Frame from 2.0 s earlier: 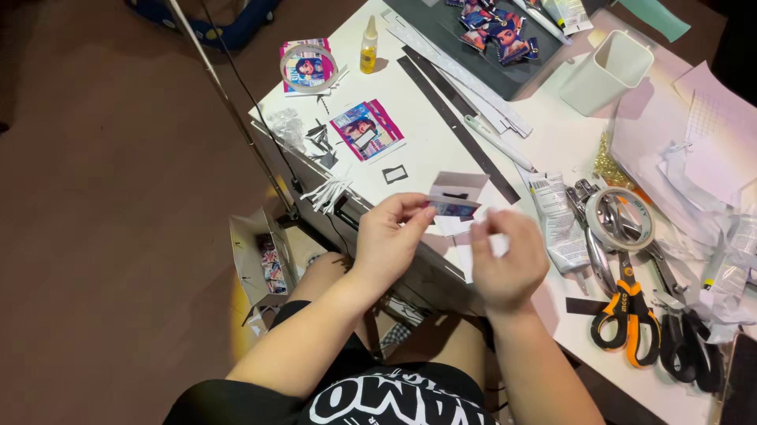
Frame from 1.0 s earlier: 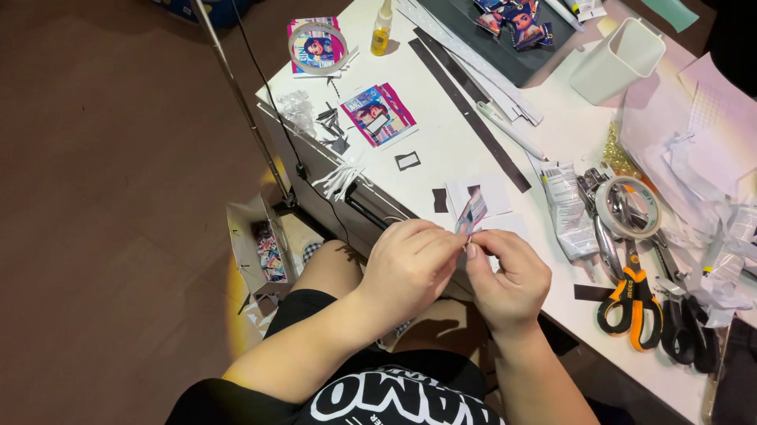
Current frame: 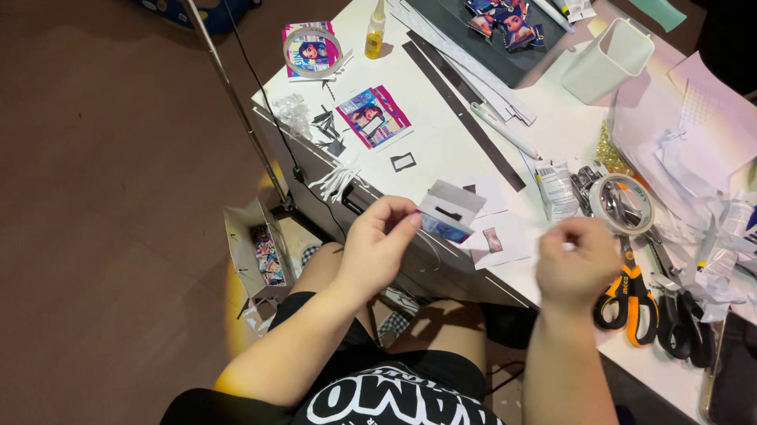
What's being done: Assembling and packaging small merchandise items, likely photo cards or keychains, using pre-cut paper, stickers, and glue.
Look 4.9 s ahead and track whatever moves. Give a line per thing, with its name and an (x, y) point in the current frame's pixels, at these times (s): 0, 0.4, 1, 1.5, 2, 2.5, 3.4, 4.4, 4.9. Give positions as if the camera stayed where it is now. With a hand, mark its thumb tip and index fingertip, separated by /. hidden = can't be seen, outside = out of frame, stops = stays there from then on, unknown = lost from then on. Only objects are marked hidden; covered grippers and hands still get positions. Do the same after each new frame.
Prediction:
pink and blue printed paper wrapper: (450, 211) (451, 250) (455, 277) (466, 270) (472, 276) (473, 279) (461, 280) (463, 274) (473, 277)
left hand: (418, 218)/(419, 214) (429, 229)/(425, 222) (443, 251)/(448, 245) (448, 270)/(452, 249) (459, 294)/(467, 246) (464, 301)/(474, 253) (467, 286)/(465, 233) (456, 250)/(456, 262) (458, 271)/(458, 265)
right hand: (561, 232)/(553, 233) (617, 239)/(649, 211) (484, 267)/(481, 255) (494, 261)/(494, 252) (500, 276)/(502, 257) (481, 279)/(493, 262) (471, 284)/(482, 265) (463, 275)/(466, 278) (499, 269)/(498, 281)

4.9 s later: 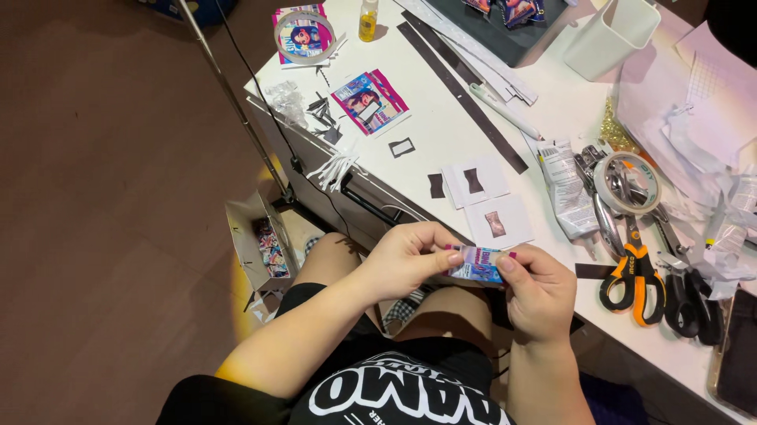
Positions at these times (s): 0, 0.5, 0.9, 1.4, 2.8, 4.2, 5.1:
pink and blue printed paper wrapper: (478, 263) (476, 272) (477, 267) (471, 272) (456, 270) (457, 258) (475, 280)
left hand: (462, 258)/(462, 251) (463, 261)/(466, 266) (459, 265)/(461, 260) (448, 250)/(454, 244) (444, 253)/(453, 253) (434, 245)/(438, 246) (442, 275)/(451, 265)
right hand: (503, 254)/(503, 267) (493, 259)/(490, 270) (496, 263)/(500, 268) (449, 262)/(459, 265) (423, 287)/(448, 236) (468, 296)/(499, 269) (484, 286)/(459, 279)

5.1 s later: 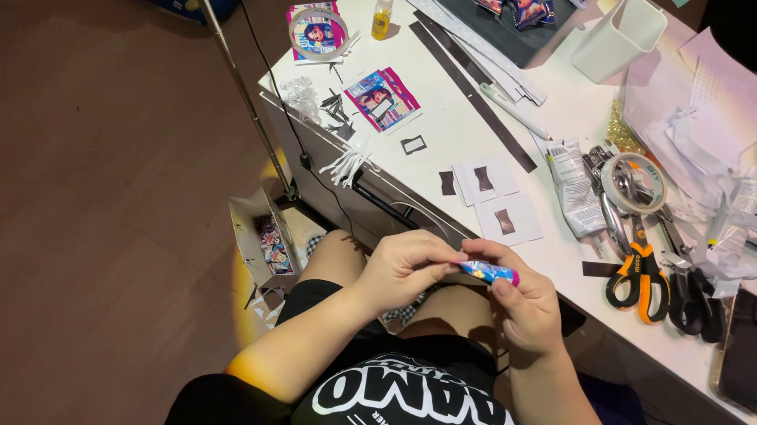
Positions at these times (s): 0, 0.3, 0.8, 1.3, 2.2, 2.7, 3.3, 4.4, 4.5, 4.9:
pink and blue printed paper wrapper: (487, 273) (482, 265) (470, 271) (470, 268) (472, 255) (470, 253) (464, 271) (454, 265) (456, 258) (452, 262)
left hand: (455, 267)/(464, 257) (451, 257)/(456, 252) (455, 252)/(453, 257) (448, 254)/(448, 256) (444, 254)/(436, 262) (444, 254)/(441, 261) (444, 255)/(451, 236) (438, 250)/(441, 232) (435, 247)/(438, 226) (426, 238)/(442, 227)
right hand: (496, 279)/(470, 272) (487, 278)/(465, 246) (479, 275)/(456, 259) (473, 274)/(462, 262) (478, 263)/(467, 248) (478, 263)/(467, 251) (450, 284)/(467, 276) (443, 281)/(455, 271) (445, 283)/(454, 259) (464, 262)/(460, 265)

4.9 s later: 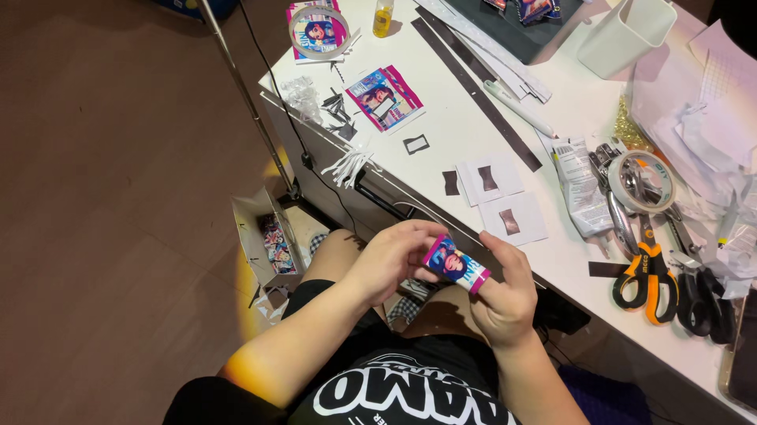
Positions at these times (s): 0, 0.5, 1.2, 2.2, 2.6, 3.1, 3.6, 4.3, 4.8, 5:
pink and blue printed paper wrapper: (455, 263) (456, 272) (454, 275) (366, 248) (379, 267) (397, 292) (401, 287) (406, 277) hidden hidden
small black adhesive paper cutout: (415, 144) (415, 144) (415, 144) (400, 153) (401, 213) (430, 239) (435, 266) (437, 265) (438, 268) (440, 261)
left hand: (429, 239)/(445, 228) (441, 252)/(442, 247) (440, 253)/(441, 252) (371, 216)/(378, 223) (399, 218)/(402, 222) (425, 242)/(423, 240) (432, 266)/(437, 266) (432, 270)/(439, 271) (434, 273)/(441, 275) (434, 268)/(439, 268)
right hand: (468, 264)/(464, 267) (442, 279)/(451, 275) (439, 280)/(447, 276) (400, 188)/(411, 156) (409, 216)/(407, 217) (438, 248)/(436, 241) (439, 266)/(440, 259) (442, 273)/(442, 265) stops

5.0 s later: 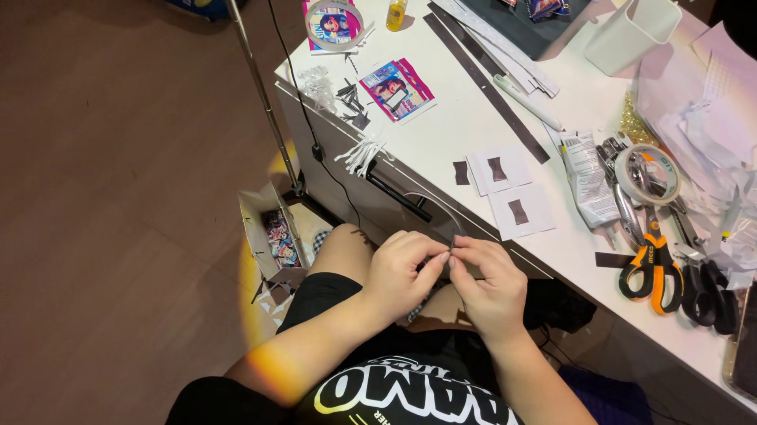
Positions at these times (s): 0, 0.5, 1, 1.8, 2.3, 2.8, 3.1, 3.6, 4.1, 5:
pink and blue printed paper wrapper: hidden hidden (413, 253) (415, 291) (404, 261) (425, 255) (431, 265) (444, 253) (433, 241) (425, 237)
small black adhesive paper cutout: (452, 243) (461, 251) (458, 246) (463, 245) (475, 247) (454, 282) (445, 284) (458, 272) (437, 252) hidden
left hand: (444, 253)/(449, 254) (453, 263)/(456, 264) (443, 247)/(444, 246) (447, 248)/(450, 249) (407, 230)/(415, 238) (422, 225)/(422, 229) (429, 239)/(429, 230) (423, 241)/(436, 213) (417, 223)/(433, 217) (410, 218)/(423, 214)
right hand: (452, 254)/(455, 251) (460, 260)/(462, 264) (491, 259)/(491, 262) (519, 249)/(508, 250) (486, 248)/(493, 241) (460, 290)/(464, 287) (463, 284)/(457, 290) (465, 276)/(461, 278) (439, 259)/(443, 257) (433, 254)/(435, 243)

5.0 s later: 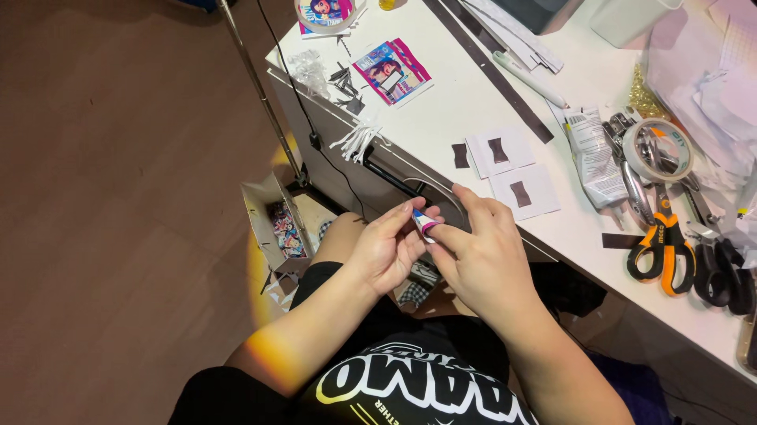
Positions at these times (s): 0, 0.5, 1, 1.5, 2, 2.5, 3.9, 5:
pink and blue printed paper wrapper: (425, 224) (422, 225) (431, 222) (460, 241) (464, 246) (464, 250) (451, 254) (470, 257)
left hand: (409, 205)/(423, 201) (406, 204)/(413, 199) (416, 203)/(415, 196) (440, 238)/(435, 232) (444, 245)/(441, 239) (443, 244)/(441, 238) (434, 241)/(437, 244) (447, 253)/(445, 257)
right hand: (433, 241)/(434, 230) (425, 245)/(430, 232) (414, 250)/(423, 229) (445, 258)/(438, 236) (452, 258)/(447, 243) (455, 267)/(457, 251) (457, 276)/(463, 274) (453, 263)/(468, 267)

